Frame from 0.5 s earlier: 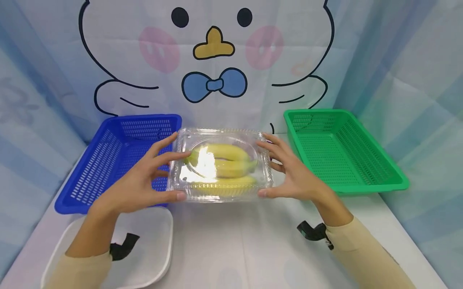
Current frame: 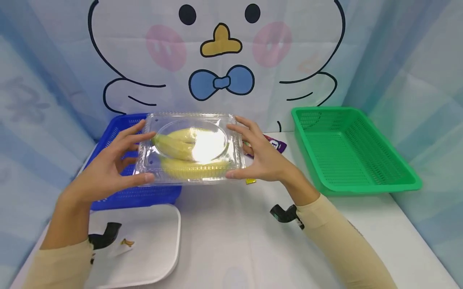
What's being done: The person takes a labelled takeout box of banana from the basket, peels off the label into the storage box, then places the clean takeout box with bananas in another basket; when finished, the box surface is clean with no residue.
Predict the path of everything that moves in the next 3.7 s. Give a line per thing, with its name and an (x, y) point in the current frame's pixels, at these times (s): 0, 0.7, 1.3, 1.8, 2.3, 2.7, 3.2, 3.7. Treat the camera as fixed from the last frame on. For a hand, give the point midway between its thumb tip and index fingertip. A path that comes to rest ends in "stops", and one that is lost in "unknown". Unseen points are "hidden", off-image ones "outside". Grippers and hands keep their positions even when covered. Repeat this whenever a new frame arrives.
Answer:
clear plastic takeout box with bananas: (191, 149) (143, 142) (132, 148) (133, 156) (133, 158) (136, 161) (139, 162) (140, 163)
left hand: (156, 156) (110, 147) (98, 150) (104, 156) (104, 157) (108, 159) (114, 162) (115, 164)
right hand: (228, 151) (179, 139) (162, 141) (161, 150) (162, 154) (164, 159) stops

